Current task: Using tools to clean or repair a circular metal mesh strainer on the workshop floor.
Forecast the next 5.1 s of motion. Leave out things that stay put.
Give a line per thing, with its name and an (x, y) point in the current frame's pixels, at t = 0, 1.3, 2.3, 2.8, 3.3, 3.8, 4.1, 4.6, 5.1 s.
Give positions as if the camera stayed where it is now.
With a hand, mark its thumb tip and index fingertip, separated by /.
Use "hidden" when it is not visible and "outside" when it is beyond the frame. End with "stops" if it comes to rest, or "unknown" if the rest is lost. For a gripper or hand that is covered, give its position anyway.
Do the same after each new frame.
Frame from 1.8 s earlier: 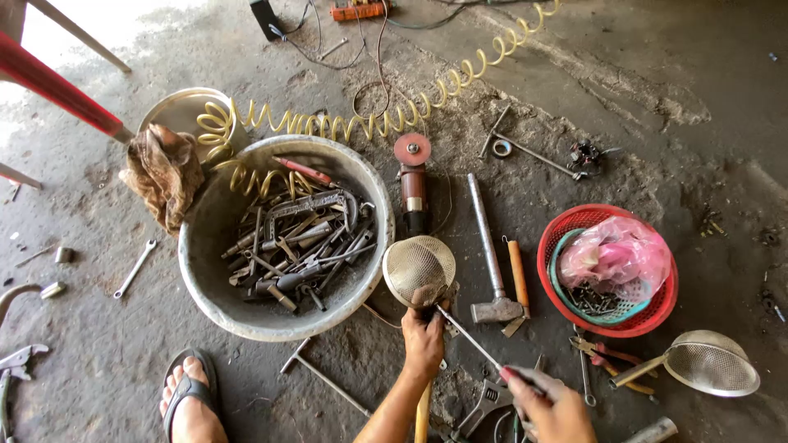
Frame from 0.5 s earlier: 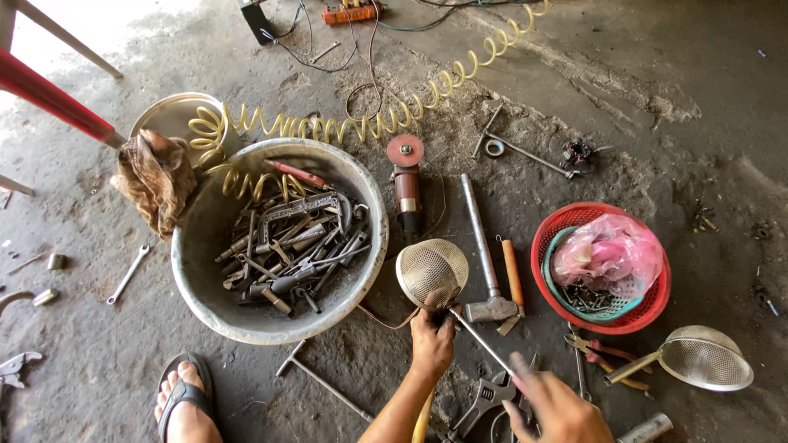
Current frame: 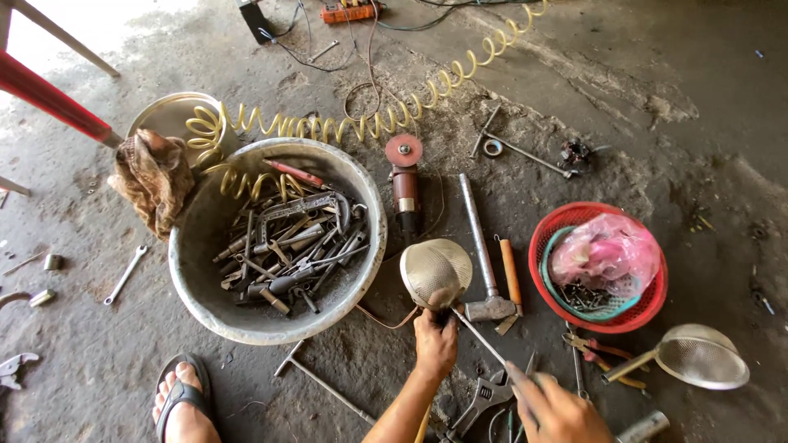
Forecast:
metal mesh strainer with yellow wooden handle: (436, 276) (428, 273) (430, 273) (428, 274) (431, 274) (430, 275) (433, 272) (448, 278) (490, 279)
long screwdriver with red and black handle: (507, 367) (491, 365) (503, 366) (499, 367) (502, 365) (504, 367) (501, 364) (528, 363) (569, 391)
left hand: (456, 309)/(452, 300) (449, 308)/(441, 292) (451, 310)/(449, 303) (447, 311)/(445, 299) (449, 314)/(448, 299) (449, 312)/(449, 298) (452, 310)/(451, 297) (462, 317)/(454, 296) (499, 329)/(478, 299)
right hand: (517, 395)/(511, 366) (496, 380)/(495, 359) (509, 385)/(512, 351) (509, 375)/(506, 367) (515, 375)/(518, 354) (517, 370)/(517, 355) (509, 382)/(510, 359) (541, 385)/(541, 363) (551, 392)/(550, 390)

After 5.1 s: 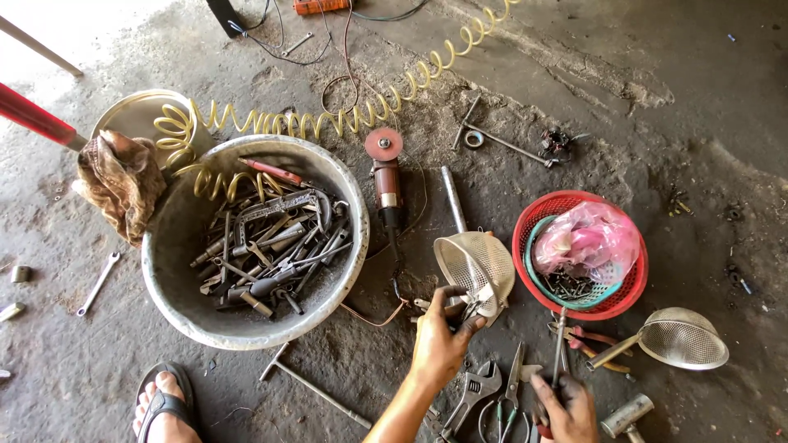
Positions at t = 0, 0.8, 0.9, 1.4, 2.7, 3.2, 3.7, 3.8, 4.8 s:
metal mesh strainer with yellow wooden handle: (474, 272) (507, 296) (509, 301) (506, 304) (437, 277) (437, 279) (440, 282) (440, 280) (448, 277)
long screwdriver with red and black handle: (555, 379) (555, 314) (556, 318) (552, 328) hidden hidden (529, 391) (528, 389) (535, 385)
left hand: (484, 322)/(463, 292) (501, 325)/(486, 310) (500, 324)/(484, 309) (500, 326)/(485, 312) (445, 309)/(448, 296) (450, 314)/(455, 309) (454, 312)/(459, 309) (454, 312)/(459, 308) (458, 313)/(462, 315)
right hand: (537, 381)/(537, 379) (520, 332)/(519, 344) (519, 335)/(519, 343) (515, 342)/(516, 350) unknown

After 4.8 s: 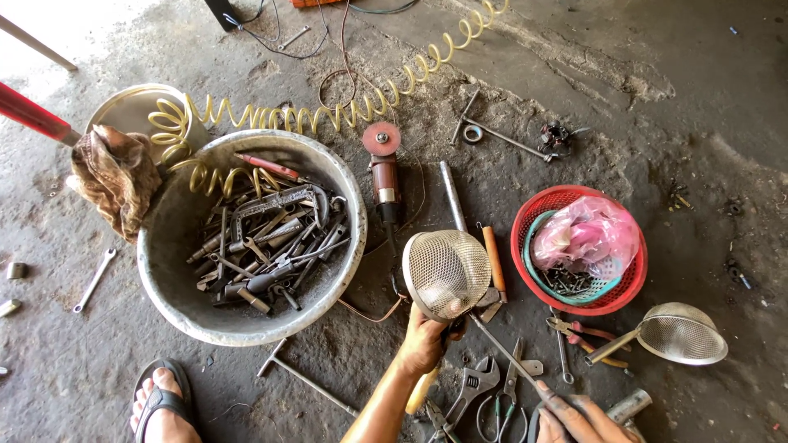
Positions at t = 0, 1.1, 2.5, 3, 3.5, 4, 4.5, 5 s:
metal mesh strainer with yellow wooden handle: (446, 276) (434, 275) (429, 282) (427, 280) stops
long screwdriver with red and black handle: (533, 383) (510, 375) (487, 363) (485, 359) (485, 365) (488, 358) stops
left hand: (456, 311)/(459, 313) (440, 304)/(441, 306) (436, 319)/(435, 317) (436, 319)/(434, 312) (437, 316)/(429, 309) (438, 318)/(436, 310) (436, 319)/(435, 308) (435, 314)/(427, 303)
right hand: (552, 410)/(547, 391) (527, 406)/(520, 383) (496, 392)/(487, 359) (494, 388)/(484, 357) (490, 377)/(488, 367) (496, 372)/(497, 357) (497, 374)/(496, 364) (506, 360)/(498, 366)

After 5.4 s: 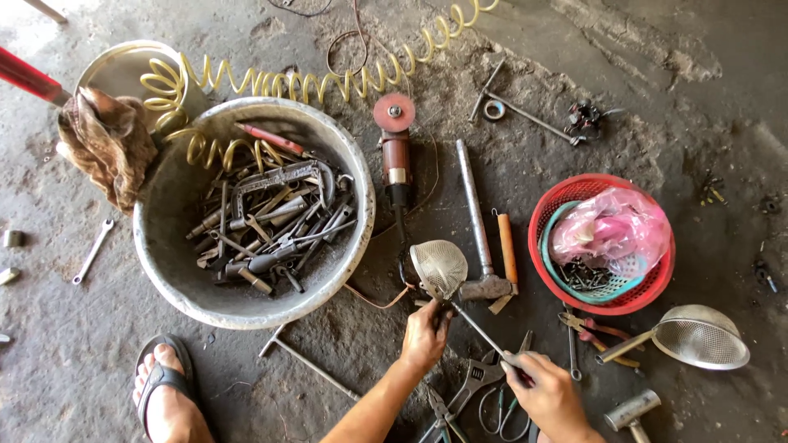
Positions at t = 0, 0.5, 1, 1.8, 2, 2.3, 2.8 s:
right hand: (506, 372)/(508, 355) (523, 359)/(515, 356) (514, 372)/(508, 362) (508, 377)/(508, 357) (506, 372)/(506, 351) (518, 365)/(509, 359) (512, 367)/(503, 364)

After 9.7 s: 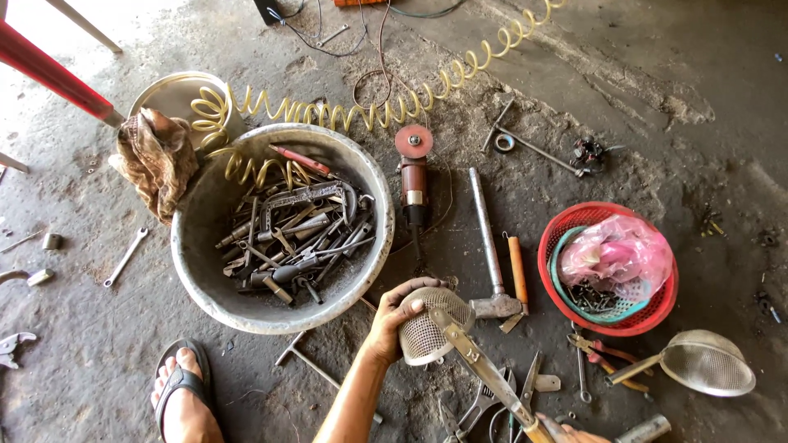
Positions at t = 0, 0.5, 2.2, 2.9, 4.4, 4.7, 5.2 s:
metal mesh strainer with yellow wooden handle: (435, 326) (454, 294) (454, 293) (442, 280) (445, 289) (449, 287) (460, 278)
long screwdriver with red and black handle: hidden hidden (533, 395) (517, 380) (492, 376) (499, 382) (505, 382)
left hand: (419, 306)/(436, 284) (394, 314)/(425, 311) (475, 331)/(473, 322) (457, 322)/(454, 313) (450, 326)/(442, 325) (455, 326)/(447, 322) (462, 322)/(455, 313)

